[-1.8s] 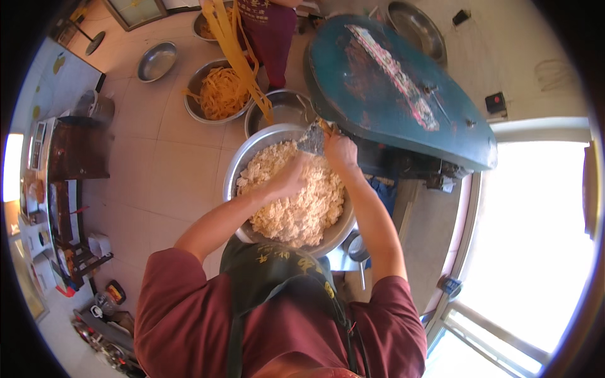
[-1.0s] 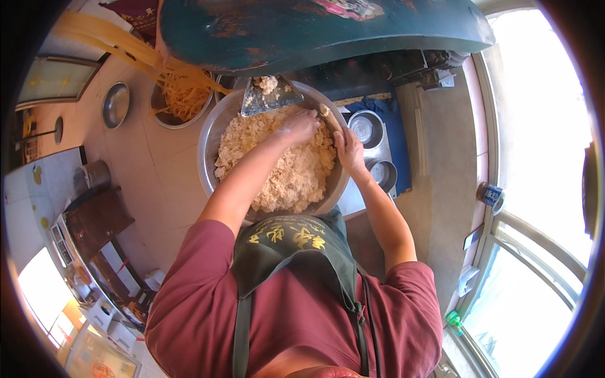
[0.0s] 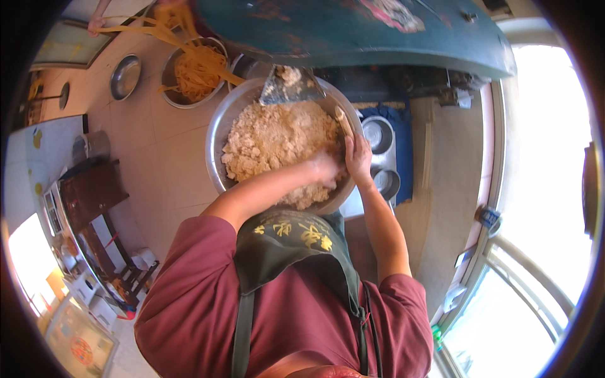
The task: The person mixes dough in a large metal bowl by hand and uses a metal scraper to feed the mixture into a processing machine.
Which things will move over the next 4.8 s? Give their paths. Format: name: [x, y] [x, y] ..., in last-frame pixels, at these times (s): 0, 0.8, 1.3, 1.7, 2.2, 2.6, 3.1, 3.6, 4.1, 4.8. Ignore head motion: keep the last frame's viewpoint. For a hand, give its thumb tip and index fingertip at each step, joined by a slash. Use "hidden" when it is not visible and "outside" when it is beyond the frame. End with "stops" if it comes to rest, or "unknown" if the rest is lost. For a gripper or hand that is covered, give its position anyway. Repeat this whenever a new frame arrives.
short wooden stick: [344, 123] [295, 79] [296, 74] [287, 78] [295, 74] [296, 81] [293, 75] [290, 75] [297, 82] [311, 85]
left hand: [333, 182]/[337, 168] [301, 163]/[311, 146] [288, 153]/[290, 145] [284, 153]/[287, 143] [288, 120]/[291, 95] [296, 140]/[300, 121] [302, 178]/[310, 162] [301, 177]/[308, 170] [296, 142]/[294, 137] [292, 96]/[290, 67]
right hand: [347, 140]/[350, 134] [292, 80]/[304, 79] [294, 81]/[307, 81] [289, 85]/[290, 78] [295, 75]/[306, 75] [302, 87]/[312, 89] [294, 82]/[306, 82] [289, 80]/[297, 75] [293, 86]/[304, 83] [313, 89]/[325, 92]

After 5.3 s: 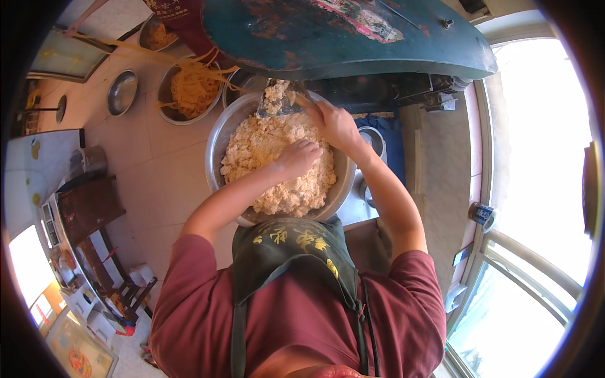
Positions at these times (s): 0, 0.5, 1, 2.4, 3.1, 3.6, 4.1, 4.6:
short wooden stick: [305, 102] [326, 140] [327, 142] [286, 99] [283, 89] [291, 94] [282, 117] [305, 101]
left hand: [312, 156]/[319, 145] [324, 181]/[324, 168] [282, 171]/[292, 162] [285, 174]/[288, 156] [281, 179]/[284, 157] [288, 178]/[293, 163] [287, 146]/[279, 135] [286, 118]/[293, 108]
right hand: [312, 112]/[316, 105] [333, 151]/[337, 145] [331, 152]/[336, 146] [289, 100]/[301, 106] [285, 94]/[297, 94] [286, 92]/[298, 88] [292, 114]/[302, 116] [304, 101]/[316, 105]

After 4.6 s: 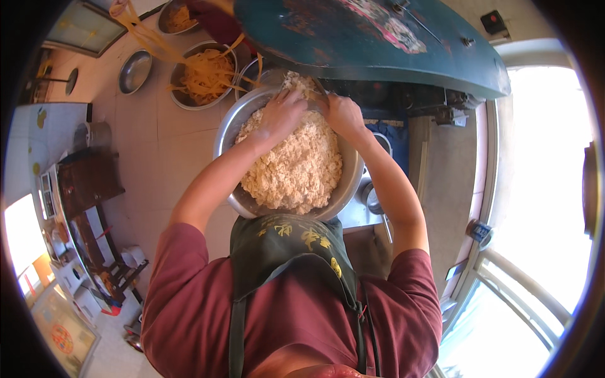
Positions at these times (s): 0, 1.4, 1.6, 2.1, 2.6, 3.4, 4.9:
short wooden stick: [320, 100] [336, 139] [335, 138] [336, 137] [336, 138] [304, 79] [320, 97]
left hand: [299, 115]/[307, 106] [323, 206]/[331, 185] [320, 208]/[329, 194] [318, 188]/[326, 183] [276, 173]/[286, 157] [290, 157]/[296, 145] [307, 120]/[305, 105]
right hand: [319, 100]/[330, 105] [340, 150]/[346, 145] [341, 150]/[346, 145] [341, 149]/[346, 143] [341, 149]/[345, 141] [303, 86]/[315, 92] [322, 99]/[332, 104]

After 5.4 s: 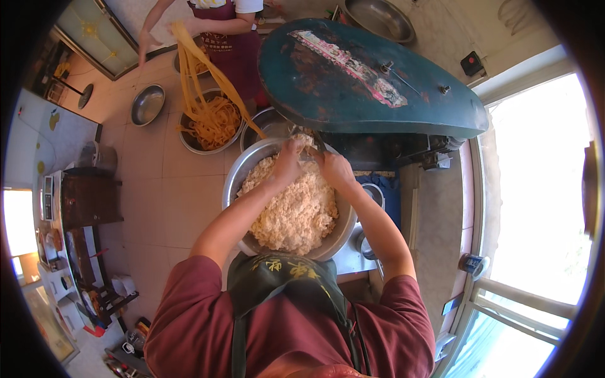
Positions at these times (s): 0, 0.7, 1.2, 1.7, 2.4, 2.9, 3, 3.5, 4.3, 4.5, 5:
short wooden stick: [315, 153] [308, 142] [336, 183] [329, 177] [336, 218] [339, 221] [342, 220] [322, 214] [319, 168] [308, 152] [306, 148]
left hand: [292, 160]/[300, 140] [289, 189]/[299, 177] [249, 228]/[241, 210] [247, 209]/[234, 207] [272, 179]/[262, 177] [301, 215]/[304, 197] [306, 224]/[311, 207] [288, 214]/[294, 202] [297, 224]/[301, 205] [301, 214]/[305, 197] [293, 194]/[292, 182]
right hand: [316, 154]/[322, 155] [305, 140]/[315, 146] [344, 190]/[347, 185] [338, 180]/[338, 174] [343, 225]/[348, 221] [345, 228]/[347, 226] [349, 227]/[352, 225] [325, 220]/[329, 219] [326, 178]/[329, 176] [309, 153]/[313, 151] [307, 147]/[314, 147]

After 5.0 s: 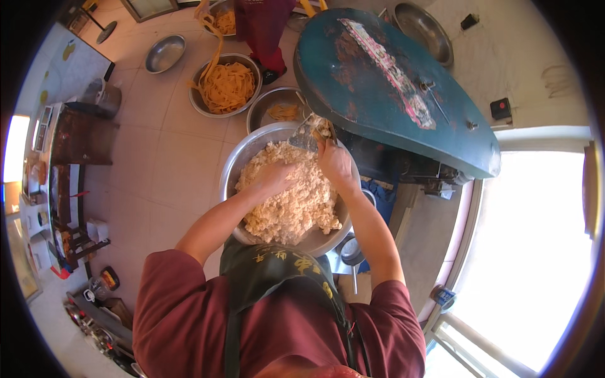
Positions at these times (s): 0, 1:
right hand: [322, 139]/[328, 141] [319, 146]/[315, 128]

